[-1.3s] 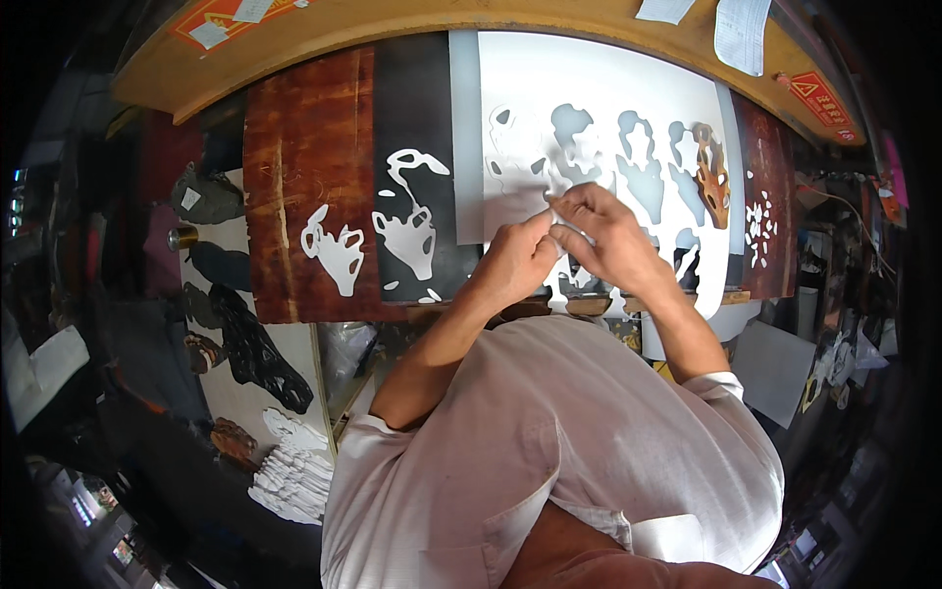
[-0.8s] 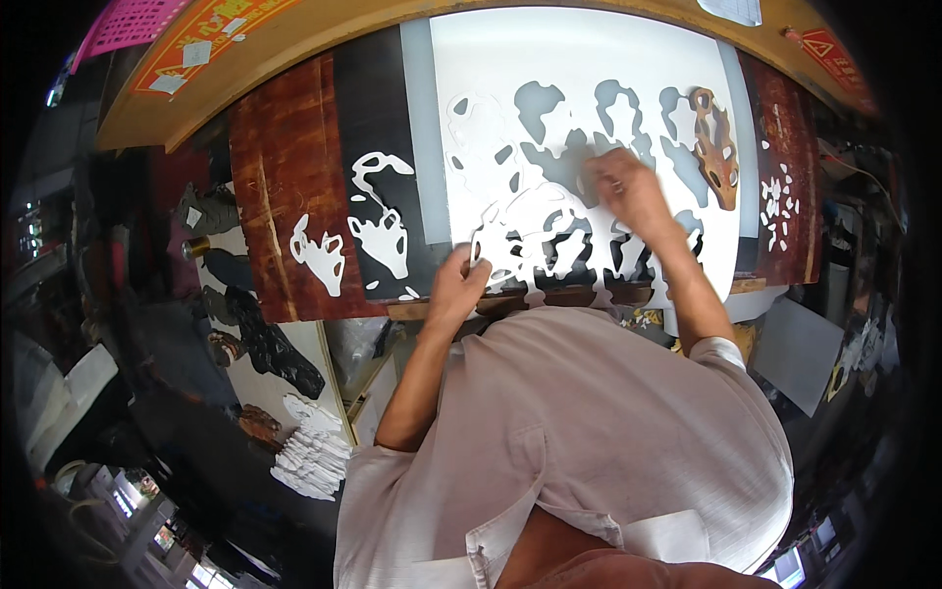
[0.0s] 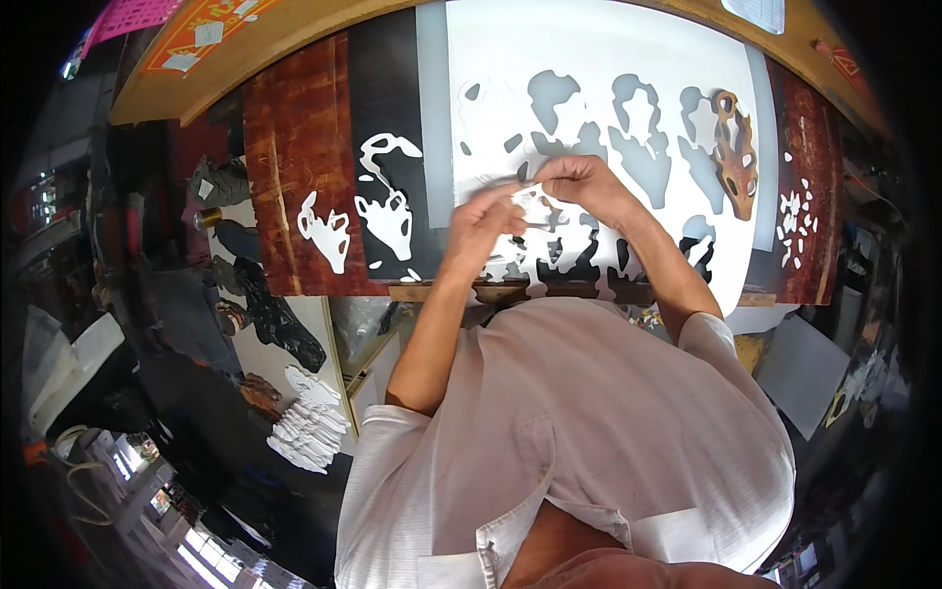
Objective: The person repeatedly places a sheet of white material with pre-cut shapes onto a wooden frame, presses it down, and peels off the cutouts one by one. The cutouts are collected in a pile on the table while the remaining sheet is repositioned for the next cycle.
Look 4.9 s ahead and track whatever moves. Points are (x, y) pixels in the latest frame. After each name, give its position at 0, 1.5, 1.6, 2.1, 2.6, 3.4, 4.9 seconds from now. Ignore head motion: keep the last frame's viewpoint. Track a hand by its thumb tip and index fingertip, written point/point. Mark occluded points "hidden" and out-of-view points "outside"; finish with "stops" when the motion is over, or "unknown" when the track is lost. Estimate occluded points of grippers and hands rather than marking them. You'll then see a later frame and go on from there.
white cutout piece: (533, 211) (386, 183) (342, 189) (258, 247) stops
white cutout piece: (327, 236) (327, 236) (327, 236) (327, 236) (333, 227) (347, 227) (342, 224)
left hand: (508, 202)/(514, 185) (386, 184)/(441, 170) (339, 187)/(383, 163) (284, 268)/(280, 266) (333, 220)/(319, 204) (331, 226)/(341, 213) (348, 244)/(356, 228)
right hand: (546, 187)/(536, 184) (324, 164)/(320, 139) (273, 170)/(269, 148) (280, 173)/(278, 151) (325, 212)/(329, 206) (326, 180)/(336, 181) (356, 239)/(346, 222)

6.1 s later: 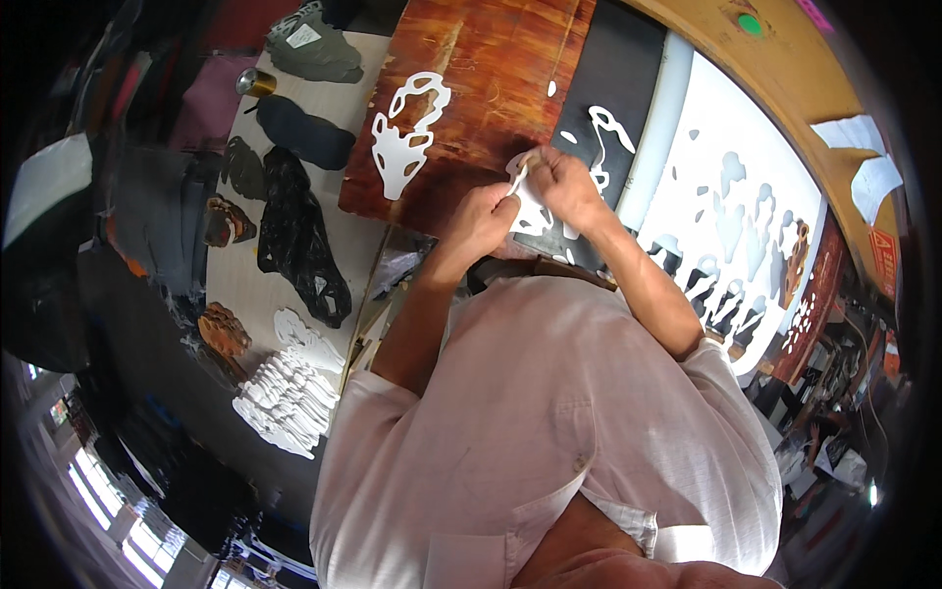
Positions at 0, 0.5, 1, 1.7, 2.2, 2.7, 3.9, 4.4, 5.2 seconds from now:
white cutout piece: (528, 197) (526, 216) (492, 204) (462, 179) (407, 136) (441, 169) (436, 176) stops
white cutout piece: (596, 171) (610, 152) (623, 136) (623, 136) (623, 136) (611, 151) (622, 171) (615, 172) (604, 171)
left hand: (518, 200)/(520, 213) (505, 226)/(519, 226) (468, 227)/(479, 216) (421, 183)/(431, 185) (423, 174)/(379, 156) (453, 197)/(420, 167) (581, 173)/(590, 147) (580, 164)/(584, 153) (576, 190)/(564, 178)
right hand: (535, 157)/(525, 163) (614, 78)/(613, 69) (543, 151)/(532, 155) (515, 128)/(506, 116) (421, 107)/(418, 80) (627, 114)/(628, 81) (659, 146)/(649, 147) (643, 139)/(637, 138) (594, 183)/(597, 160)

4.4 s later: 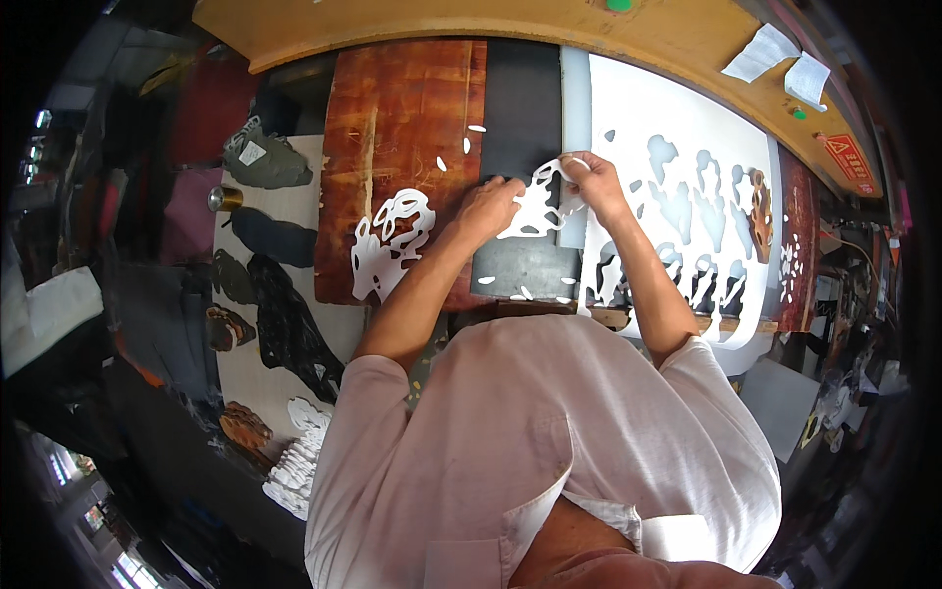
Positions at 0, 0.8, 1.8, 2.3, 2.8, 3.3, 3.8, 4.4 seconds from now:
white cutout piece: (540, 202) (531, 205) (526, 258) (387, 259) (397, 240) (388, 248) (387, 241) (392, 247)
left hand: (517, 204)/(518, 193) (519, 229)/(505, 222) (498, 277)/(501, 250) (405, 289)/(364, 278) (399, 280)/(380, 273) (400, 282)/(368, 267) (410, 283)/(379, 265) (583, 203)/(567, 212)
right hand: (563, 161)/(559, 161) (533, 218)/(530, 195) (548, 230)/(546, 214) (414, 209)/(395, 180) (426, 203)/(408, 172) (441, 225)/(408, 183) (450, 241)/(433, 202) (646, 222)/(641, 207)

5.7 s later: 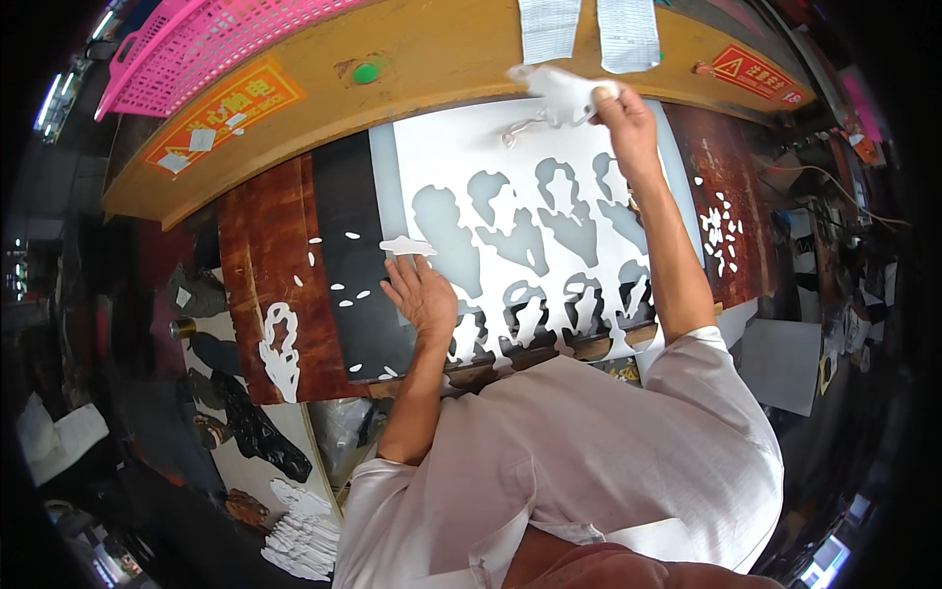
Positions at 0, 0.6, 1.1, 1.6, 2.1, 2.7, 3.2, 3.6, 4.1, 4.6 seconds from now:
white cutout piece: (559, 96) (511, 250) (499, 291) (512, 273) (500, 292) (405, 366) (280, 352) (268, 352) stops
brown cutting die: (649, 196) (649, 196) (649, 196) (649, 196) (649, 196) (649, 196) (649, 196) (649, 196) (649, 196) (660, 169)
left hand: (437, 270)/(418, 250) (491, 285)/(498, 273) (474, 322)/(475, 305) (498, 294)/(497, 285) (477, 311)/(479, 319) (390, 390)/(375, 349) (301, 379)/(268, 371) (291, 390)/(263, 378) (404, 333)/(408, 335) (402, 324)/(395, 334)
right hand: (595, 94)/(585, 94) (509, 289)/(502, 264) (594, 232)/(586, 224) (528, 266)/(519, 256) (542, 252)/(528, 250) (428, 315)/(430, 307) (292, 301)/(287, 279) (299, 324)/(291, 301) (680, 249)/(695, 232) (657, 206)/(664, 168)

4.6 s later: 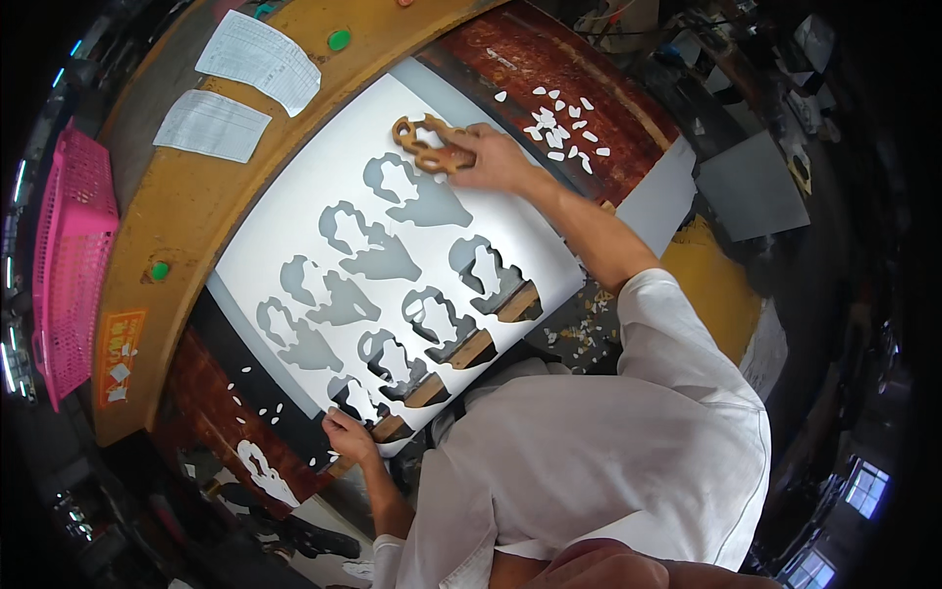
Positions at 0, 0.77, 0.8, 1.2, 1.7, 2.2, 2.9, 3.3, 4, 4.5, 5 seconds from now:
brown cutting die: (434, 146) (522, 119) (521, 120) (525, 133) (525, 133) (525, 133) (530, 106) (299, 256) (277, 310) (310, 328) (310, 342)
large white sheet: (386, 250) (389, 255) (388, 254) (377, 266) (383, 288) (382, 280) (378, 264) (362, 271) (349, 274) (392, 283) (399, 286)
left hand: (331, 408)/(337, 414) (331, 407)/(335, 412) (331, 408)/(335, 412) (334, 406)/(340, 407) (346, 414)/(352, 424) (358, 418)/(361, 429) (334, 417)/(336, 416) (340, 400)/(347, 406) (355, 414)/(358, 422) (337, 398)/(339, 406) (343, 403)/(343, 409)
right hand: (458, 180)/(445, 137) (527, 144)/(542, 107) (524, 152)/(540, 113) (539, 210)/(549, 208) (554, 217)/(560, 220) (551, 212)/(559, 217) (524, 126)/(531, 111) (334, 277)/(320, 247) (305, 342)/(289, 314) (361, 324)/(358, 298) (339, 370)/(316, 345)

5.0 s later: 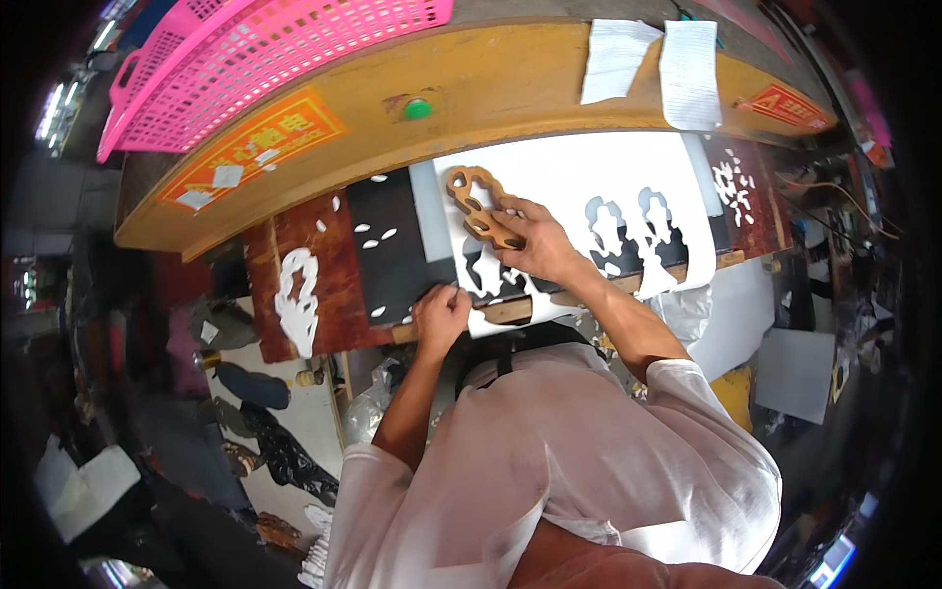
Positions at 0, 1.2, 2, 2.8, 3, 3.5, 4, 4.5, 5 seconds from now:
brown cutting die: (484, 209) (476, 172) (486, 196) (486, 196) (486, 196) (486, 196) (516, 315) (591, 294) (567, 306)
large white sheet: (577, 218) (555, 172) (586, 238) (572, 258) (571, 258) (595, 286) (601, 323) stops
wooden sliding board with cutting mats: (515, 233) (515, 233) (540, 237) (527, 251) (530, 252) (538, 284) (540, 322) stops
left hand: (461, 291)/(454, 299) (474, 295)/(468, 304) (452, 279)/(447, 289) (452, 277)/(445, 286) (455, 275)/(448, 286) (464, 346)/(465, 347) (516, 400)/(520, 408) (555, 398)/(544, 381) (523, 437)/(522, 426)
right hand: (502, 248)/(495, 213) (481, 216)/(473, 192) (692, 173)/(692, 157) (612, 252)/(613, 251) (614, 251)/(617, 252) (627, 313)/(628, 299) (536, 383)/(522, 347) (591, 359)/(591, 321) (577, 376)/(573, 356)

